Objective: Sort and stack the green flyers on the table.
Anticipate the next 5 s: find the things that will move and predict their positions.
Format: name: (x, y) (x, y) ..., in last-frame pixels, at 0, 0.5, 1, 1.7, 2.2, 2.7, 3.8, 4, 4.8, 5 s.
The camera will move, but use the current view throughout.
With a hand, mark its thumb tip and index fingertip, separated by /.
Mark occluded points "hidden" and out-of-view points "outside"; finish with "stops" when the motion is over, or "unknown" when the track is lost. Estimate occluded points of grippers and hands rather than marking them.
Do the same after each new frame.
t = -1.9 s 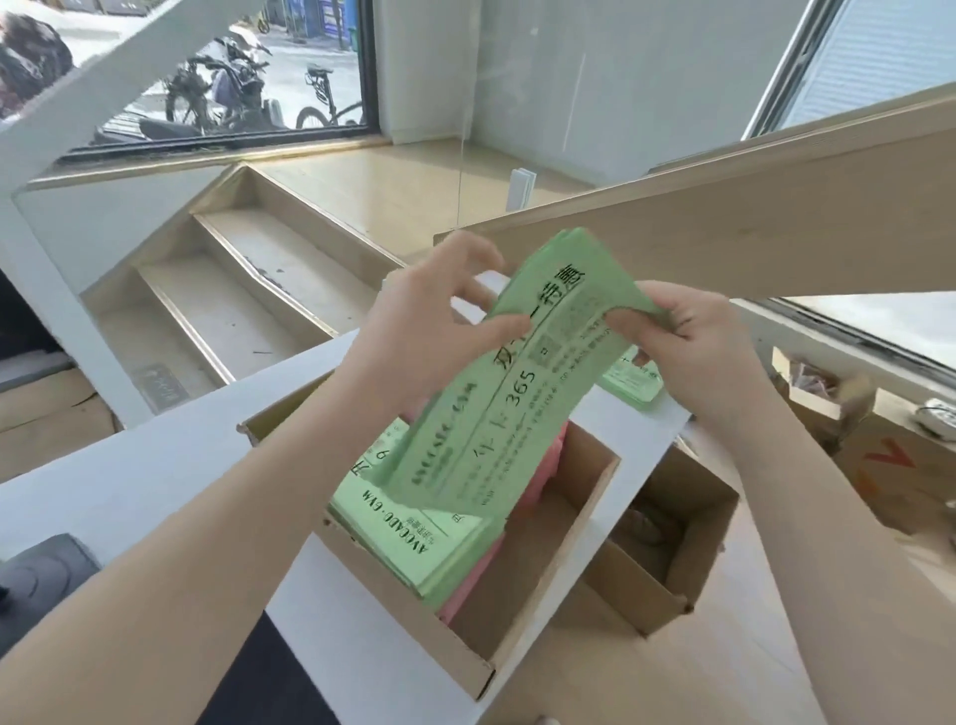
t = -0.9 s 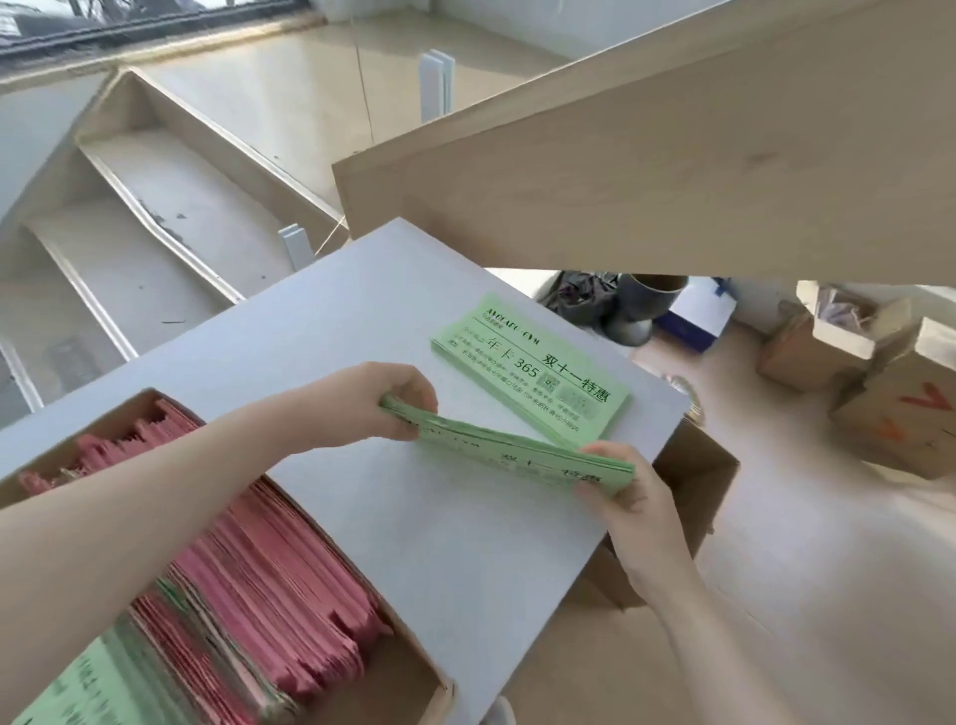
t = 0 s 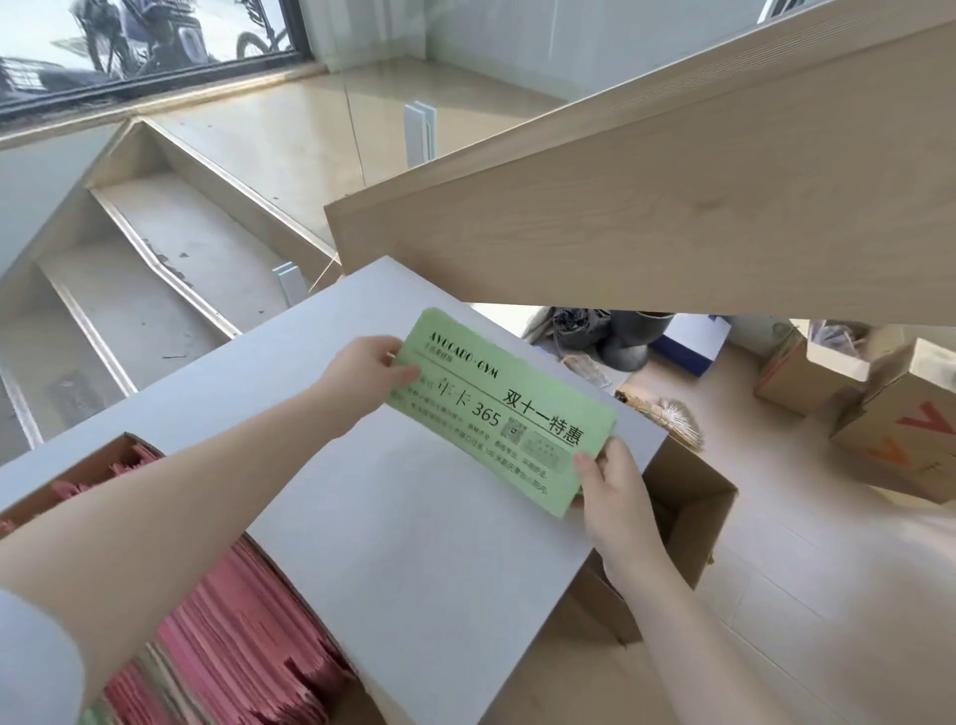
green 365 flyer bundle: (500, 411) (508, 396) (520, 405) (518, 395) stops
green 199 flyer bundle: outside outside outside outside outside (86, 723) (390, 455) (453, 433) (488, 474) (500, 446)
left hand: (415, 365)/(420, 362) (438, 344)/(449, 337) (438, 355)/(444, 367) (22, 536)/(59, 500) outside outside (161, 497)/(148, 489) (307, 381)/(309, 372) (389, 432)/(410, 423) (386, 429)/(421, 418)
right hand: (578, 450)/(568, 441) (582, 429)/(577, 439) (587, 436)/(603, 417) (163, 590)/(129, 612) outside outside (452, 499)/(471, 428) (572, 485)/(559, 450) (545, 497)/(533, 474) (557, 494)/(547, 471)

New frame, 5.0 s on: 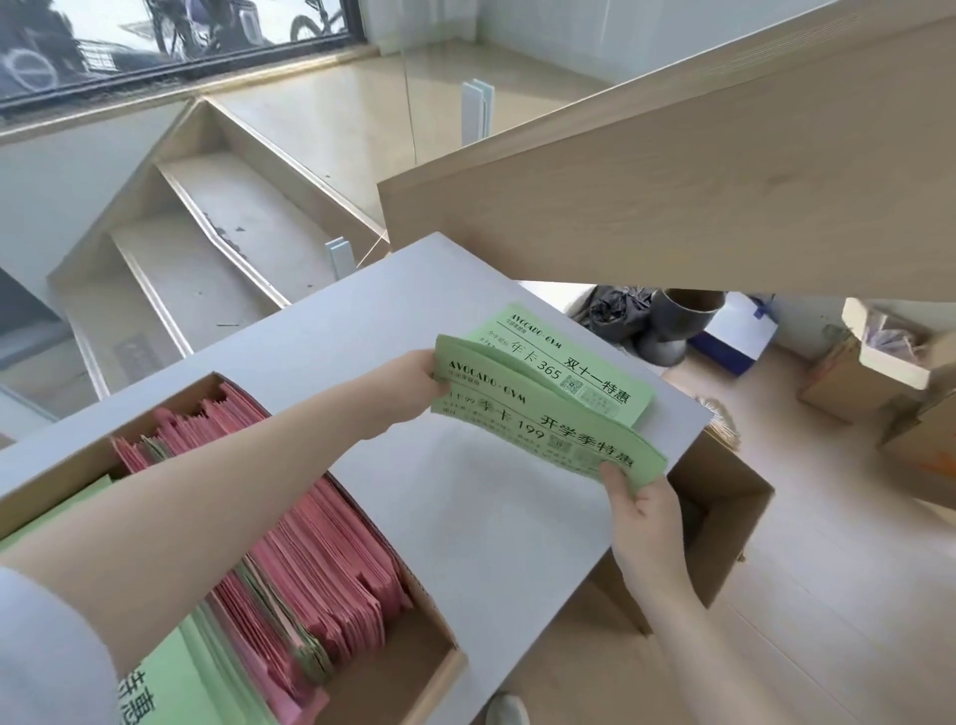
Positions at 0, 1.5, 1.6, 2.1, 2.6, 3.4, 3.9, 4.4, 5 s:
green 199 flyer bundle: (545, 414) (558, 380) (558, 381) (564, 374) (557, 368) stops
green 88 flyer bundle: (142, 685) (142, 685) (142, 685) (142, 685) (142, 685) (134, 662) (65, 703) (195, 538) (499, 460)
left hand: (439, 389)/(471, 382) (474, 327)/(491, 334) (472, 326)/(489, 328) (490, 307)/(478, 290) (147, 431)/(154, 420) (104, 578)/(67, 530) outside/(4, 545) (64, 426)/(26, 381) (417, 402)/(422, 396)
right hand: (601, 461)/(593, 438) (624, 412)/(610, 429) (626, 411)/(611, 429) (632, 389)/(628, 446) (234, 548)/(236, 597) outside/(207, 666) outside (281, 685)/(269, 626) (553, 484)/(561, 457)

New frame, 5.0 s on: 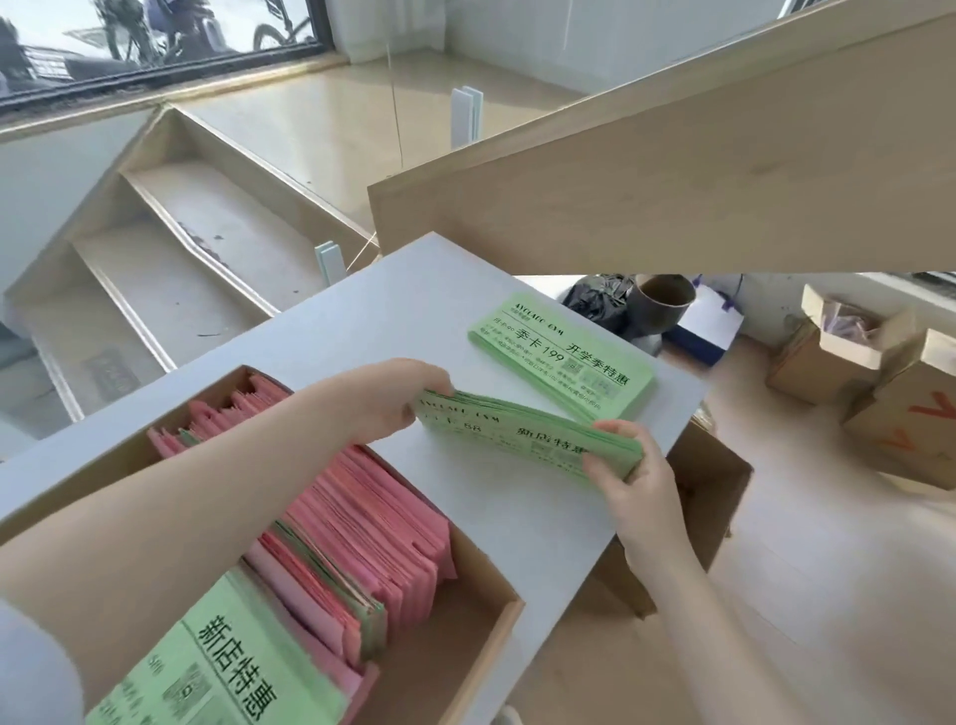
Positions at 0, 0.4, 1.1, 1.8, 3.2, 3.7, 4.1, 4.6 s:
green 88 flyer bundle: (526, 437) (523, 442) (542, 414) (537, 415) (567, 358) (557, 343) stops
green 88 flyer bundle: (202, 673) (202, 673) (202, 673) (202, 673) (202, 673) (202, 673) (202, 673) (209, 642)
left hand: (444, 386)/(450, 380) (445, 374)/(451, 363) (461, 333)/(472, 356) (456, 393)/(475, 390) (500, 306)/(495, 321) (444, 272)/(449, 250) (165, 540)/(170, 504) (143, 568)/(114, 503)
right hand: (578, 456)/(587, 428) (608, 424)/(585, 439) (621, 392)/(608, 414) (584, 456)/(583, 429) (625, 386)/(619, 402) (564, 355)/(568, 397) (198, 706)/(217, 682) outside/(295, 653)

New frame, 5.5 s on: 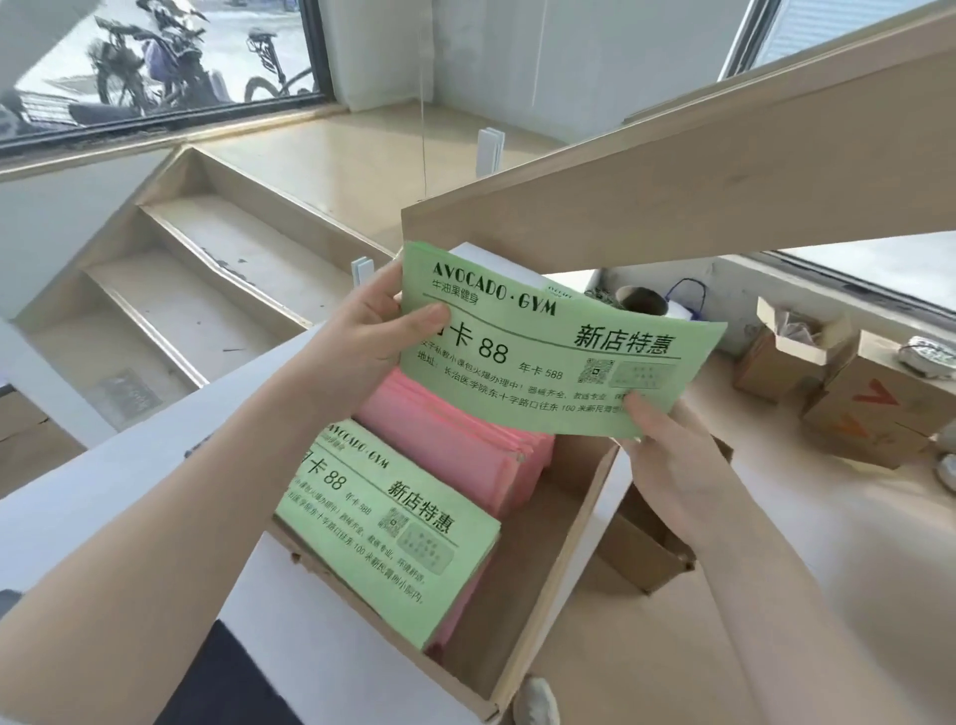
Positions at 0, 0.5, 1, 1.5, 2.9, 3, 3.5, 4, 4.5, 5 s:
green 88 flyer bundle: (550, 347) (608, 326) (597, 353) (594, 349) (598, 347) (590, 362) (593, 313) (593, 328) (595, 325) (594, 317)
left hand: (456, 308)/(469, 267) (532, 294)/(544, 289) (545, 299)/(548, 322) (558, 329)/(540, 324) (528, 319)/(534, 317) (527, 340)/(535, 339) (540, 265)/(537, 266) (541, 282)/(539, 291) (530, 290)/(541, 287) (479, 282)/(486, 279)
right hand: (627, 397)/(602, 354) (654, 353)/(660, 324) (660, 342)/(654, 342) (669, 329)/(659, 331) (646, 364)/(650, 350) (637, 375)/(640, 354) (640, 323)/(634, 313) (641, 334)/(657, 361) (644, 331)/(643, 365) (568, 327)/(578, 340)

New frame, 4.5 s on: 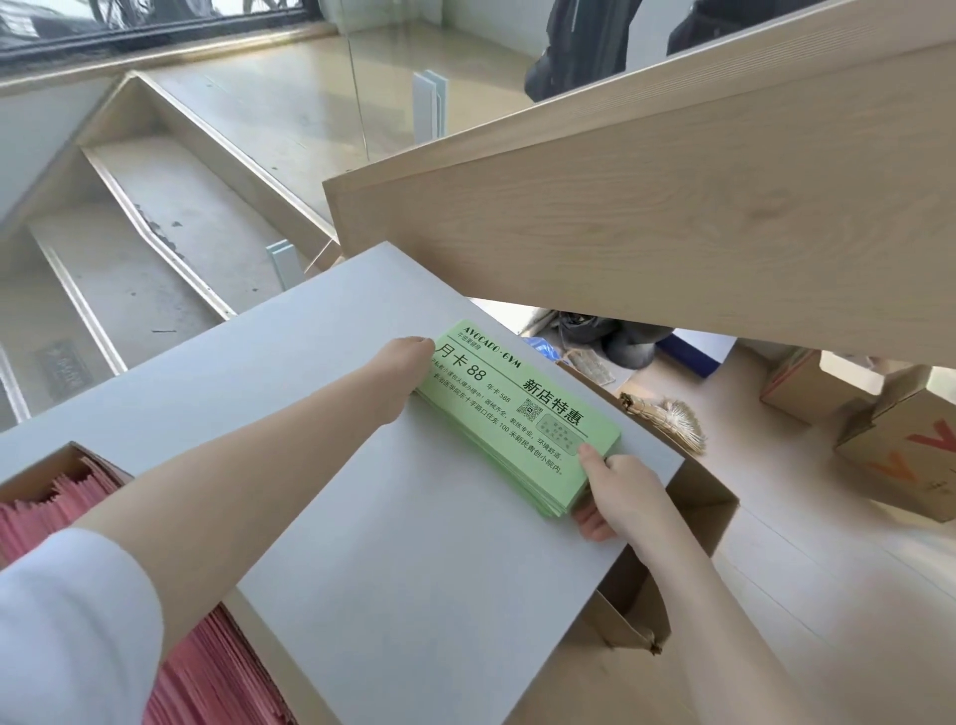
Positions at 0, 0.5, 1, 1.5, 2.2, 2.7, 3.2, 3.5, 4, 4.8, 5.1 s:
green 88 flyer bundle: outside outside outside outside outside outside outside outside outside outside (394, 503)
left hand: (424, 348)/(434, 351) (135, 460)/(156, 451) outside outside outside outside outside outside outside outside (244, 437)/(240, 422)
right hand: (583, 439)/(576, 487) (207, 673)/(215, 722) outside outside outside outside outside outside outside outside (506, 568)/(500, 573)

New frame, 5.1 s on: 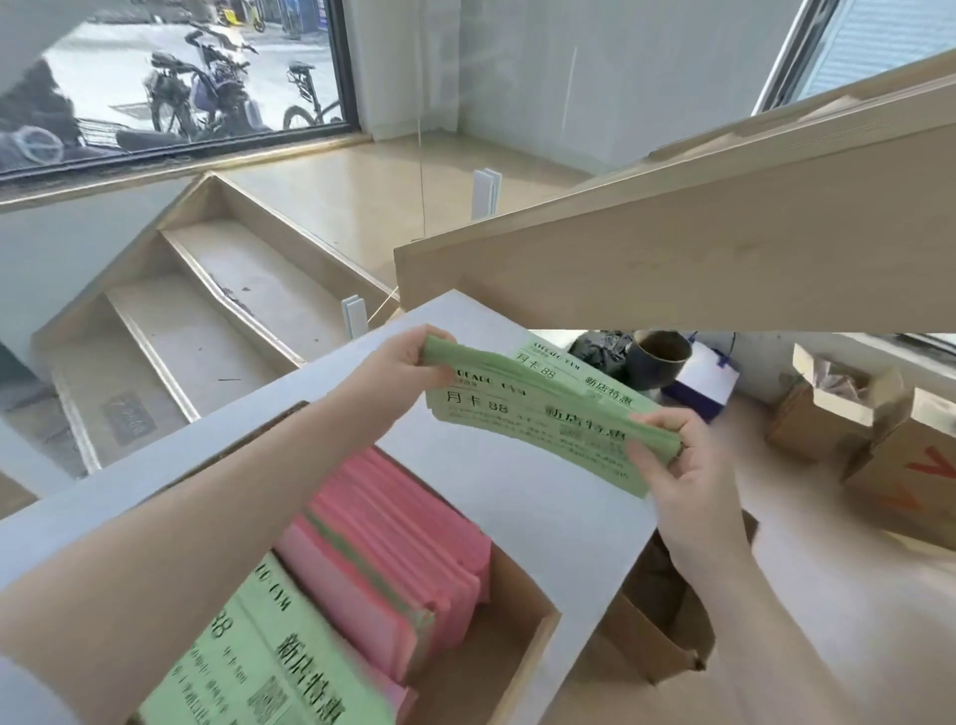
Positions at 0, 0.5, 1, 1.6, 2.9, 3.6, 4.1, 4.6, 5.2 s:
green 88 flyer bundle: (545, 411) (565, 438) (571, 428) (585, 374) (572, 387) (572, 387) (572, 387) (572, 387) hidden
green 88 flyer bundle: (254, 658) (254, 658) (254, 658) (254, 658) (254, 658) (289, 651) (280, 640) (223, 610) (543, 416)
left hand: (445, 378)/(458, 359) (486, 378)/(498, 388) (484, 402)/(496, 395) (523, 331)/(530, 325) (420, 325)/(424, 306) (227, 581)/(185, 560) (204, 560)/(209, 544) outside/(69, 522) (445, 375)/(469, 360)
right hand: (623, 441)/(627, 428) (608, 447)/(619, 443) (632, 463)/(633, 444) (639, 406)/(633, 394) (603, 370)/(606, 357) (351, 707)/(381, 713) (333, 722)/outside (336, 713)/(377, 638) (645, 459)/(641, 416)

